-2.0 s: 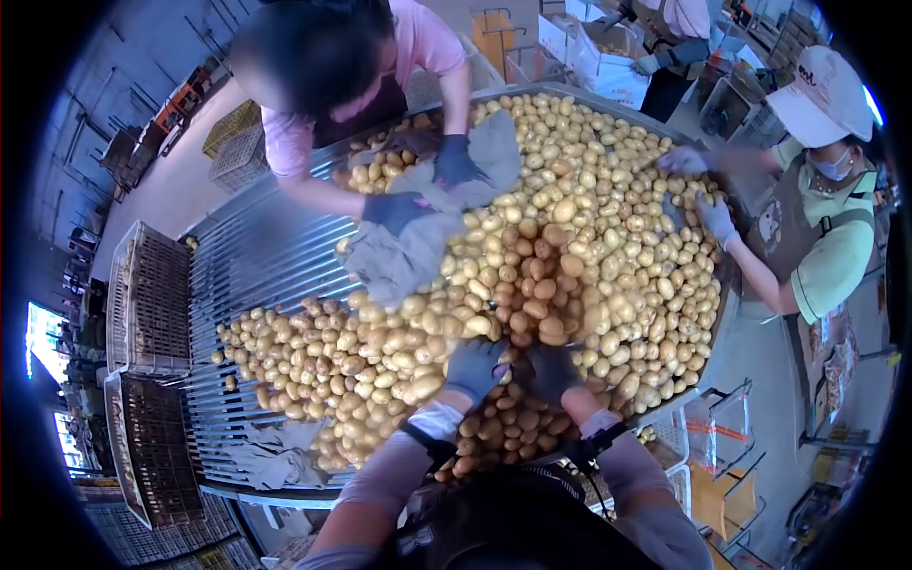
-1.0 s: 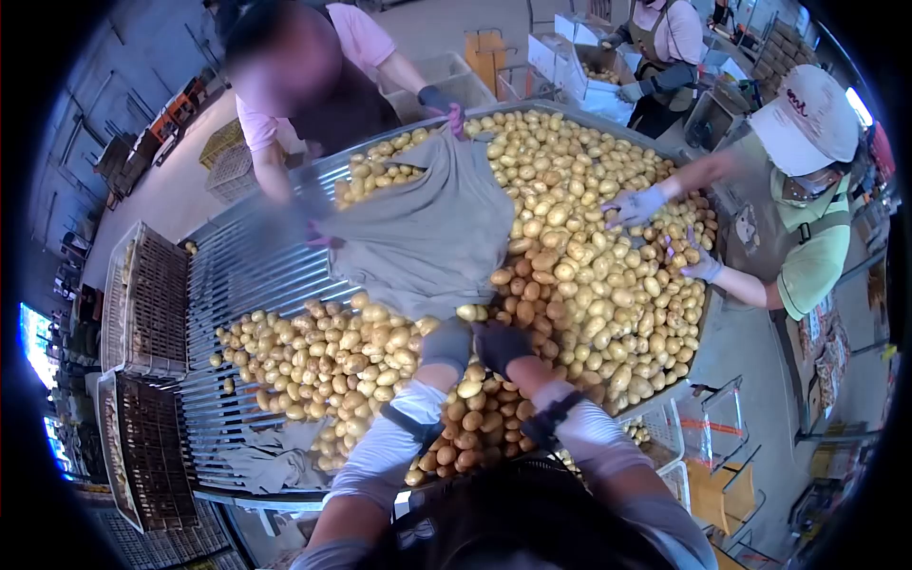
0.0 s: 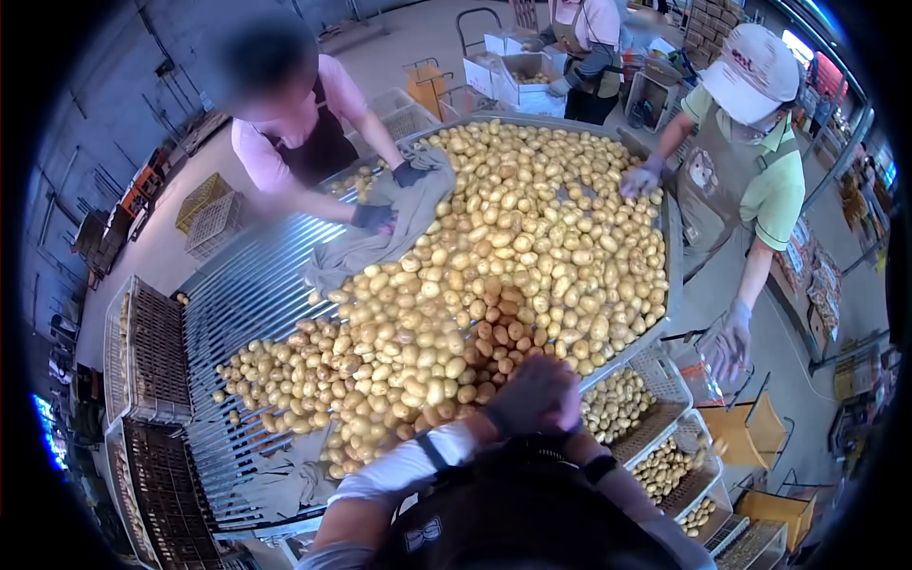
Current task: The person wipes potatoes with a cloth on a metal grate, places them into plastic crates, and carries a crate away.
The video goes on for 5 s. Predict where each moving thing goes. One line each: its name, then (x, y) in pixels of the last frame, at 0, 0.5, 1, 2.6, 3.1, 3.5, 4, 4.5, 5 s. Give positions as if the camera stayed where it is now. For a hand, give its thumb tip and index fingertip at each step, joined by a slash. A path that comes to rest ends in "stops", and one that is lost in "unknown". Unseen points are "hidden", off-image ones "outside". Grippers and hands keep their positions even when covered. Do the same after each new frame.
left hand: (565, 408)/(577, 369) (517, 360)/(514, 333) (476, 350)/(467, 330) (571, 413)/(588, 374) (383, 336)/(374, 322) (377, 366)/(365, 352) (428, 280)/(421, 260) (429, 298)/(421, 286) (440, 300)/(439, 302)
right hand: (571, 372)/(551, 367) (696, 483)/(692, 471) (489, 307)/(492, 293) (641, 386)/(638, 390) (661, 401)/(668, 393) (430, 301)/(422, 286) (440, 305)/(432, 289) (449, 289)/(459, 284) (446, 293)/(454, 279)

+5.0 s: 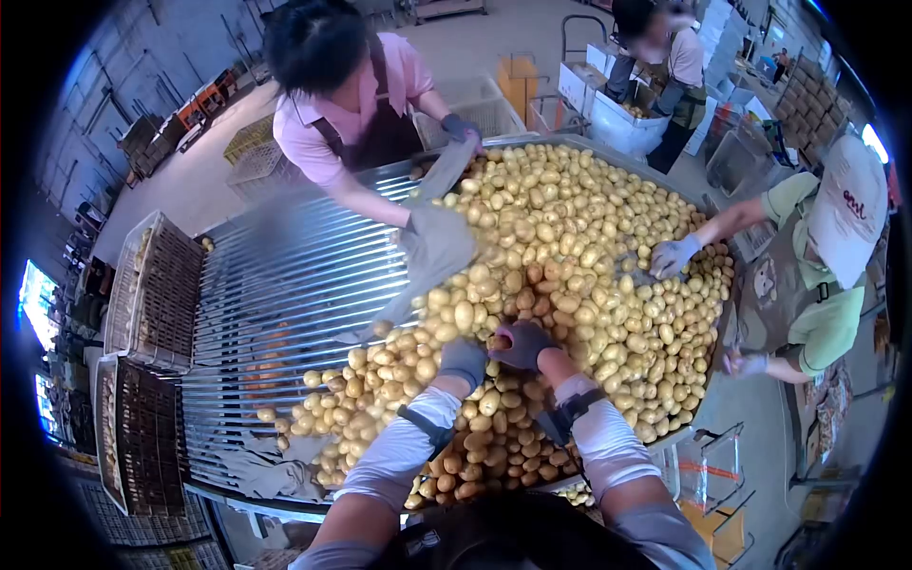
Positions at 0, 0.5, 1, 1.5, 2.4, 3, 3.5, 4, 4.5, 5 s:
grey wiping cloth: (276, 469) (276, 469) (276, 469) (276, 469) (301, 452) (451, 428) (437, 433) (458, 390) (478, 365) (508, 380)
left hand: (481, 351)/(479, 351) (473, 364)/(480, 350) (571, 526)/(600, 485) (348, 416)/(332, 401) (371, 434)/(367, 418) (383, 442)/(367, 419) (335, 431)/(337, 427) (435, 370)/(416, 341) (423, 320)/(417, 305) (437, 316)/(430, 307)
right hand: (491, 351)/(502, 334) (526, 363)/(521, 353) (637, 490)/(632, 489) (647, 523)/(645, 517) (429, 452)/(423, 427) (580, 410)/(582, 403) (537, 382)/(540, 376) (461, 347)/(465, 315) (480, 347)/(476, 320) (516, 377)/(522, 366)

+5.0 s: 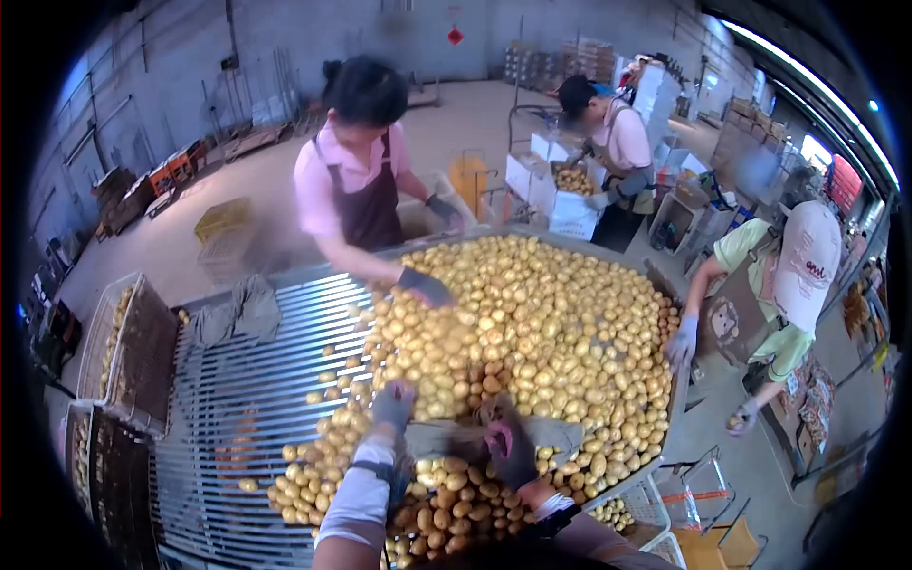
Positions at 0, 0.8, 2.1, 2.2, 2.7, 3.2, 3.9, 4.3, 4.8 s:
grey wiping cloth: (482, 439) (472, 442) (470, 355) (474, 348) (461, 360) (454, 353) (481, 367) (467, 366) (457, 365)
small yellow potato: hidden hidden hidden hidden hidden hidden (545, 343) (483, 401) (501, 383)
left hand: (412, 388)/(405, 381) (378, 461)/(366, 450) (440, 380)/(428, 357) (441, 379)/(427, 356) (438, 379)/(425, 356) (440, 383)/(426, 362) (445, 374)/(432, 351) (439, 383)/(431, 353) (445, 411)/(429, 385)
right hand: (489, 431)/(492, 421) (577, 477)/(584, 463) (527, 336)/(537, 312) (529, 321)/(541, 297) (476, 379)/(477, 366) (457, 323)/(459, 304) (525, 348)/(537, 350) (487, 395)/(490, 365) (503, 384)/(501, 366)

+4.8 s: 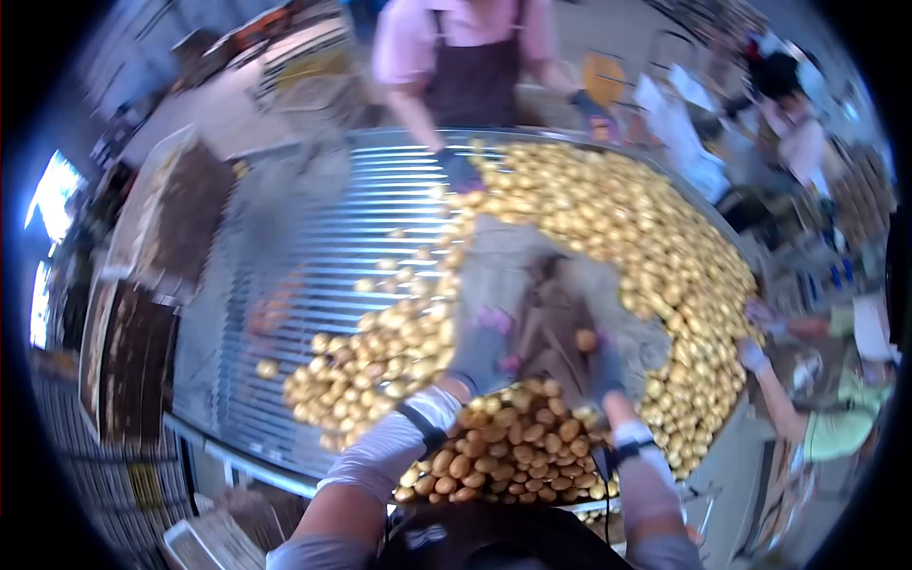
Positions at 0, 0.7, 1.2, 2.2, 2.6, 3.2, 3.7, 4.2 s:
grey wiping cloth: (549, 306) (468, 374) (408, 414) (507, 430) (242, 461) (264, 424) stops
left hand: (514, 357)/(507, 319) (357, 338)/(359, 326) (272, 377)/(258, 366) (499, 458)/(505, 425) (199, 446)/(152, 381) (229, 424)/(217, 407) (373, 484)/(351, 466) (340, 466)/(323, 452)
right hand: (588, 344)/(593, 321) (563, 405)/(563, 406) (404, 444)/(403, 420) (530, 453)/(537, 438) (557, 451)/(576, 426) (437, 469)/(432, 449) (411, 449)/(412, 439) (414, 448)/(411, 432)

